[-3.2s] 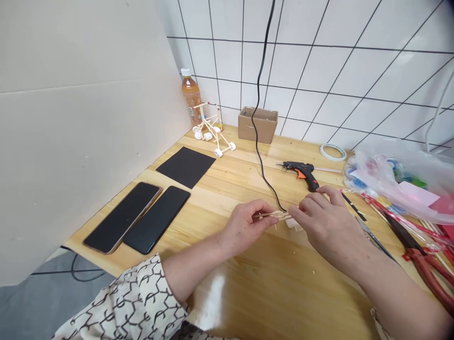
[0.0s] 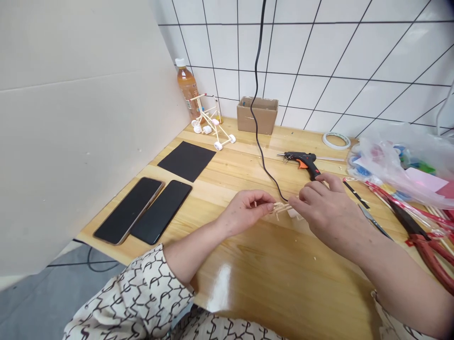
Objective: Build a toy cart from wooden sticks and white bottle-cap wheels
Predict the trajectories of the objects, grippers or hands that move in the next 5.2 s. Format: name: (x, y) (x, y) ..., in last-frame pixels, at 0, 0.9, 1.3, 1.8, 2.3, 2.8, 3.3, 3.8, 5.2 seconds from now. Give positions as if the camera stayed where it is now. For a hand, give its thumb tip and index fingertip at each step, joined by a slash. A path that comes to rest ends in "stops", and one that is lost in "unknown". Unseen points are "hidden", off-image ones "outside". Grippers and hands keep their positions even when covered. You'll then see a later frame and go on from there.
wooden stick cart frame with white cap wheels: (286, 207) (286, 208) (286, 208) (286, 207) (287, 207) (287, 207) (287, 207) (287, 208) (297, 203)
left hand: (277, 207)/(278, 207) (277, 206)/(274, 206) (280, 206)/(268, 202) (281, 207)/(270, 204) (287, 215)/(272, 204) (286, 210)/(276, 207) (283, 210)/(277, 208) (282, 209)/(277, 209) (277, 206)/(273, 206)
right hand: (311, 202)/(299, 209) (310, 201)/(298, 208) (311, 203)/(298, 208) (311, 203)/(298, 208) (306, 201)/(300, 210) (305, 203)/(300, 210) (308, 202)/(300, 210) (311, 202)/(297, 208) (318, 194)/(309, 196)

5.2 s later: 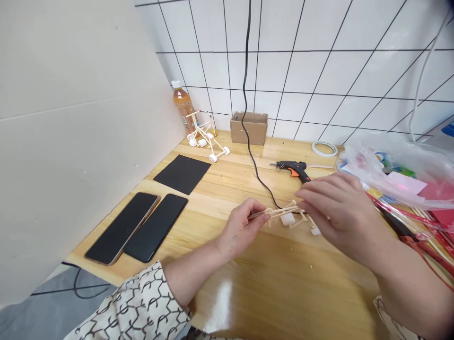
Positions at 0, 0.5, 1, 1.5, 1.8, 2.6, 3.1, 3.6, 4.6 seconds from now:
left hand: (270, 215)/(266, 215) (267, 214)/(263, 214) (264, 211)/(259, 209) (261, 208)/(256, 207) (263, 210)/(257, 209) stops
right hand: (305, 202)/(298, 204) (329, 205)/(320, 188) (293, 232)/(288, 207) (291, 227)/(284, 198) (292, 225)/(287, 196) (285, 225)/(281, 197) (285, 225)/(281, 197) (285, 224)/(281, 197) (284, 227)/(283, 196)

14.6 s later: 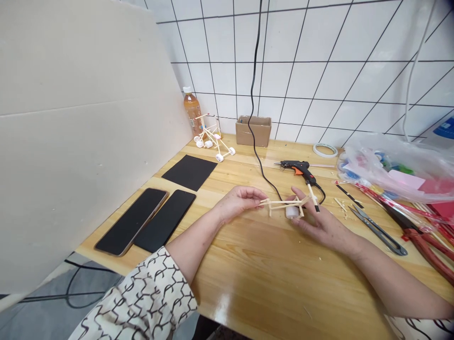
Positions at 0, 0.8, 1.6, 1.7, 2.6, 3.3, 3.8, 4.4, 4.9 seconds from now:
left hand: (267, 203)/(268, 199) (267, 206)/(268, 200) (264, 211)/(268, 203) (263, 212)/(268, 203) (261, 214)/(258, 205) (250, 216)/(253, 214) stops

